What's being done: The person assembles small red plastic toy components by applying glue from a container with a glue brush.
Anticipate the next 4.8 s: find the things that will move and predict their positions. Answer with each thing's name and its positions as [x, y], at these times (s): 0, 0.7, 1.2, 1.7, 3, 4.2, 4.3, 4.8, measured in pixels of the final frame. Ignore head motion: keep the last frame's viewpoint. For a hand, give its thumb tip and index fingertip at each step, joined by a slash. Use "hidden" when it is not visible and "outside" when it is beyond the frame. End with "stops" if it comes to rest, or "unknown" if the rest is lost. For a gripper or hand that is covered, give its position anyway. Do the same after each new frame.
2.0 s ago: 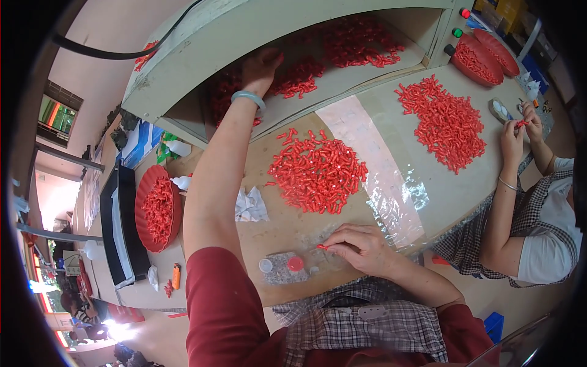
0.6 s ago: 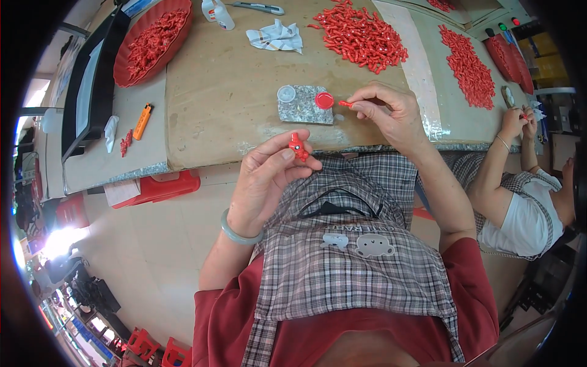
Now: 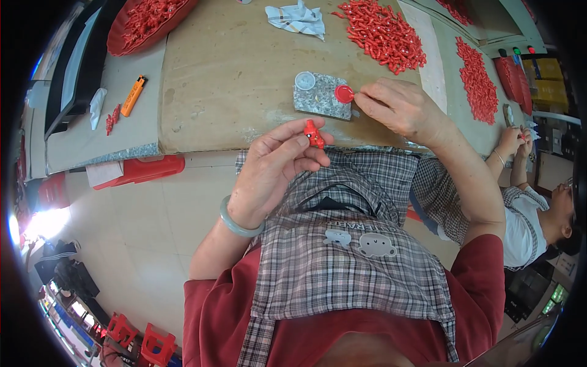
red plastic toy figure body: [314, 136] [314, 138] [326, 132] [322, 133] [340, 134] [347, 157] stops
small red plastic toy limb: [352, 95] [352, 95] [357, 99] [350, 94] [356, 136] hidden hidden hidden
left hand: [302, 136]/[321, 120] [305, 139]/[320, 125] [321, 137]/[330, 119] [316, 136]/[325, 119] [333, 139]/[338, 121] [343, 163]/[349, 148] stops
right hand: [376, 111]/[363, 98] [380, 116]/[361, 103] [372, 105]/[367, 96] [373, 112]/[364, 100] [363, 139]/[366, 131] [363, 169]/[365, 159] [361, 168]/[366, 160] [358, 166]/[368, 153]

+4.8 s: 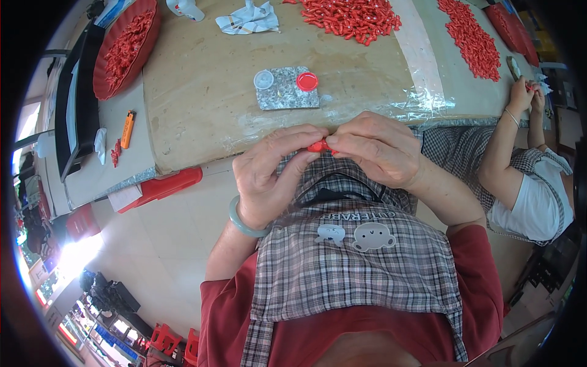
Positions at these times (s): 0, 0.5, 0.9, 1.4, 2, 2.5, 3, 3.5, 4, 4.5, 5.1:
red plastic toy figure body: [318, 146] [317, 151] [316, 151] [315, 152] [316, 157] [317, 159] [316, 157] [316, 156] [316, 156] stops
right hand: [334, 154]/[333, 139] [328, 156]/[326, 144] [327, 157]/[326, 146] [330, 155]/[327, 145] [331, 162]/[330, 153] [332, 163]/[331, 154] [332, 163]/[329, 154] [333, 163]/[331, 152] [337, 162]/[332, 152] [328, 162]/[328, 142] [329, 160]/[335, 151]

